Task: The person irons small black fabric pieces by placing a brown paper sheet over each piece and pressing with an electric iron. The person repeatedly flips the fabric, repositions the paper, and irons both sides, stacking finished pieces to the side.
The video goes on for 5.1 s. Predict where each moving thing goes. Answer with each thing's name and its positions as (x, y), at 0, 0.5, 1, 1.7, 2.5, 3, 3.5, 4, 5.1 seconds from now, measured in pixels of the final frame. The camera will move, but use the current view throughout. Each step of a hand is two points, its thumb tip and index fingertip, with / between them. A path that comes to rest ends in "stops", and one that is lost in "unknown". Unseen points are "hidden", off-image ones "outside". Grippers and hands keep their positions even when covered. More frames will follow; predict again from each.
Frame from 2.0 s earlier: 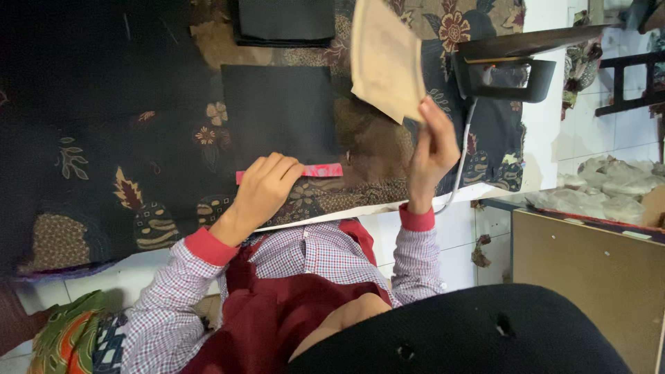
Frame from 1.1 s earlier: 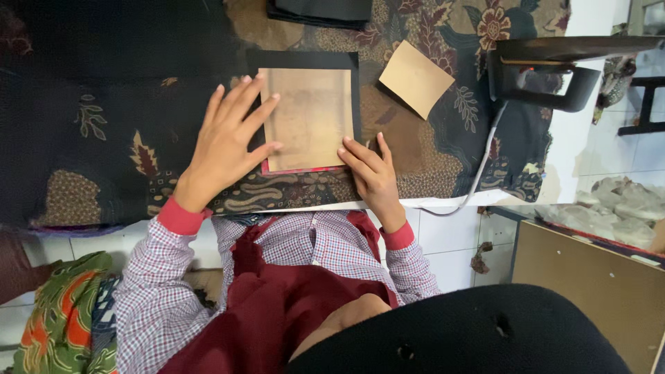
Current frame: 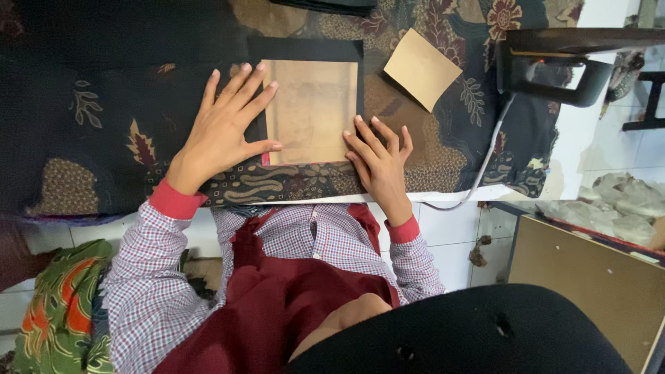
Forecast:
electric iron: (557, 65) (557, 65) (557, 65) (557, 65) (557, 65) (557, 65) (557, 65) (557, 65) (574, 76)
left hand: (282, 151)/(275, 86) (279, 150)/(273, 86) (283, 150)/(277, 85) (281, 151)/(276, 86) (327, 148)/(349, 104) (331, 153)/(362, 114) (333, 146)/(361, 114) (338, 146)/(375, 121) (331, 159)/(360, 132)

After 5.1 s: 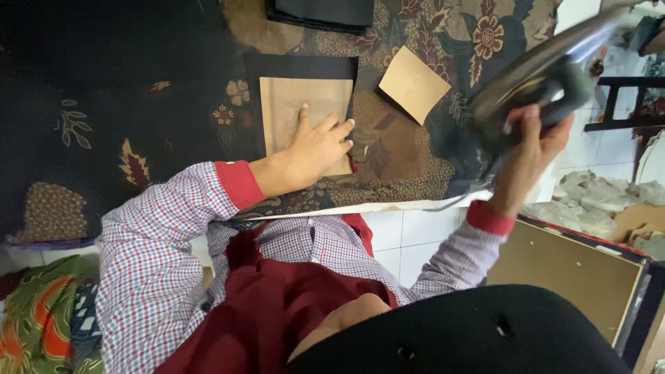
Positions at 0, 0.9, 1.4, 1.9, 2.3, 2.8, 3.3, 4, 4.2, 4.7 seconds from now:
small tan cardboard square: (415, 85) (415, 85) (415, 85) (415, 85) (415, 85) (415, 85) (375, 136) (350, 62) (419, 39) (417, 48)
electric iron: (540, 85) (371, 164) (367, 119) (371, 165) (502, 124) (514, 68) stops
left hand: (318, 169)/(346, 142) (318, 161)/(342, 134) (313, 139)/(328, 111) (313, 147)/(355, 96) (309, 151)/(347, 110) (311, 153)/(346, 108) (316, 153)/(349, 108) (309, 144)/(351, 71) (310, 147)/(339, 69) (261, 117)/(280, 90)
right hand: (532, 111)/(539, 108) (378, 161)/(399, 168) (374, 109)/(397, 115) (375, 161)/(400, 161) (516, 153)/(523, 145) (453, 121)/(464, 112) (387, 155)/(366, 133) (364, 83)/(344, 61) (415, 79)/(415, 37) (296, 158)/(285, 120)

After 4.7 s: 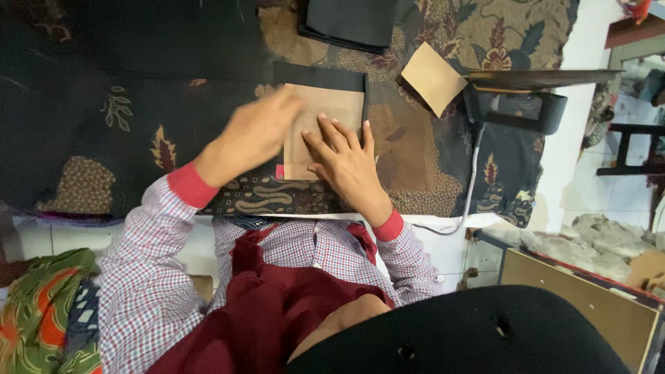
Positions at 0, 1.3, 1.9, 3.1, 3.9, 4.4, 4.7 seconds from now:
electric iron: (519, 99) (519, 99) (523, 84) (317, 183) (315, 152) (313, 126) (319, 113)
left hand: (283, 125)/(303, 102) (283, 165)/(290, 121) (284, 162)/(292, 122) (283, 124)/(289, 122) (301, 67)/(297, 66) (317, 60)/(320, 52) (276, 97)/(276, 87)
right hand: (311, 167)/(305, 129) (315, 162)/(309, 131) (525, 100)/(549, 91) (310, 190)/(336, 182) (311, 151)/(335, 145) (305, 114)/(332, 113) (306, 93)/(333, 91)

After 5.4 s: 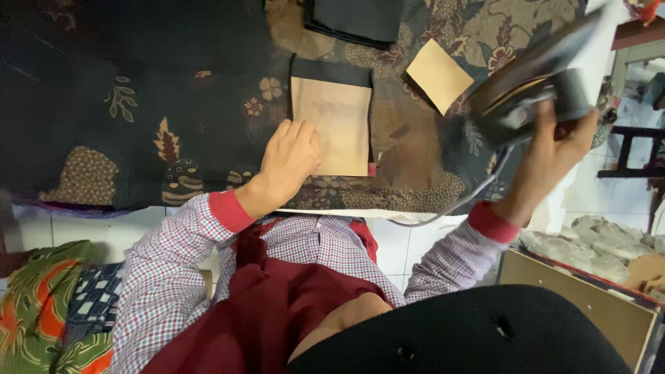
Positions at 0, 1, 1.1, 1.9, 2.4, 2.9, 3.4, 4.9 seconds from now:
small tan cardboard square: (439, 77) (291, 109) (276, 124) (356, 41) (463, 80) stops
electric iron: (535, 88) (546, 93) (546, 93) (546, 93) (546, 93) (546, 93) (546, 93) (448, 123)
black fabric piece with pink trim: (331, 117) (331, 117) (331, 117) (331, 117) (331, 117) (332, 123) (333, 123) (333, 131)
left hand: (313, 160)/(310, 143) (337, 162)/(337, 153) (338, 160)/(337, 156) (337, 149)/(339, 139) (353, 121)/(358, 114) (354, 136)/(375, 116) (349, 141)/(370, 119) (359, 134)/(373, 117)
right hand: (543, 105)/(566, 96) (315, 127)/(284, 121) (290, 142)/(261, 141) (380, 75)/(367, 41) (382, 106)/(387, 96) (379, 87)/(387, 68) (384, 92)/(388, 65) (445, 113)/(473, 119)

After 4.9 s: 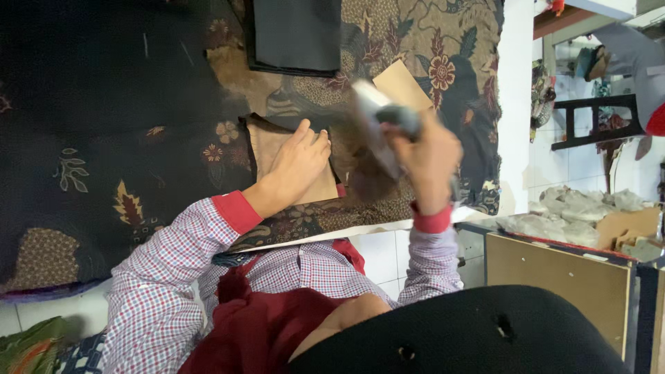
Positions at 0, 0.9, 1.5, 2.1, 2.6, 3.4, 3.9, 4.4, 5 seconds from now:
electric iron: (393, 133) (365, 142) (365, 142) (365, 142) (365, 142) (365, 142) (355, 137) (301, 113) (278, 112)
left hand: (316, 158)/(326, 139) (242, 137)/(232, 128) (250, 143)/(242, 121) (250, 143)/(246, 120) (256, 148)/(248, 130) (254, 145)/(241, 121) (257, 146)/(250, 134) (256, 149)/(243, 138) (252, 183)/(243, 158)
right hand: (389, 124)/(414, 125) (279, 149)/(272, 137) (262, 120)/(265, 102) (253, 112)/(258, 108) (256, 121)/(256, 115) (265, 141)/(248, 124) (343, 122)/(371, 111) (276, 119)/(308, 98) (258, 121)/(285, 98)

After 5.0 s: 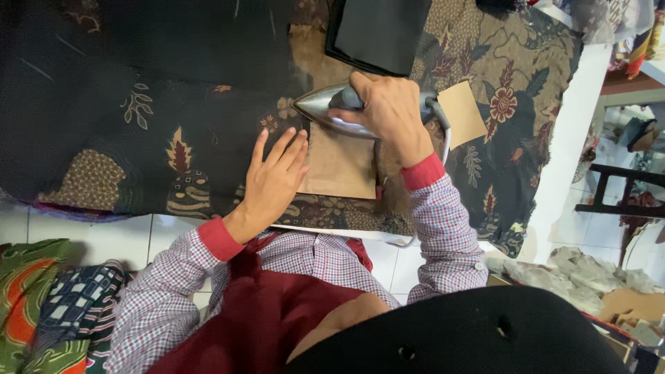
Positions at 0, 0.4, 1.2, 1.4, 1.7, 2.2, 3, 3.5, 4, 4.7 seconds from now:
small tan cardboard square: (461, 114) (461, 114) (461, 114) (461, 114) (461, 114) (461, 114) (461, 114) (455, 115) (403, 149) (347, 118)
electric iron: (359, 109) (349, 96) (331, 91) (329, 95) (331, 102) (342, 112) (555, 142) (566, 139) stops
left hand: (305, 169)/(305, 143) (302, 159)/(301, 140) (298, 189)/(299, 160) (301, 196)/(303, 168) (318, 201)/(320, 179) (336, 206)/(339, 187) (347, 189)/(354, 184) (349, 191)/(353, 186) (348, 190)/(351, 182) (351, 192)/(357, 174)
right hand: (331, 112)/(365, 97) (323, 101)/(351, 80) (320, 128)/(312, 93) (320, 132)/(312, 102) (321, 139)/(312, 115) (332, 149)/(327, 125) (535, 157)/(551, 162) (435, 139)/(431, 117) (370, 160)/(360, 135) (336, 131)/(320, 112)

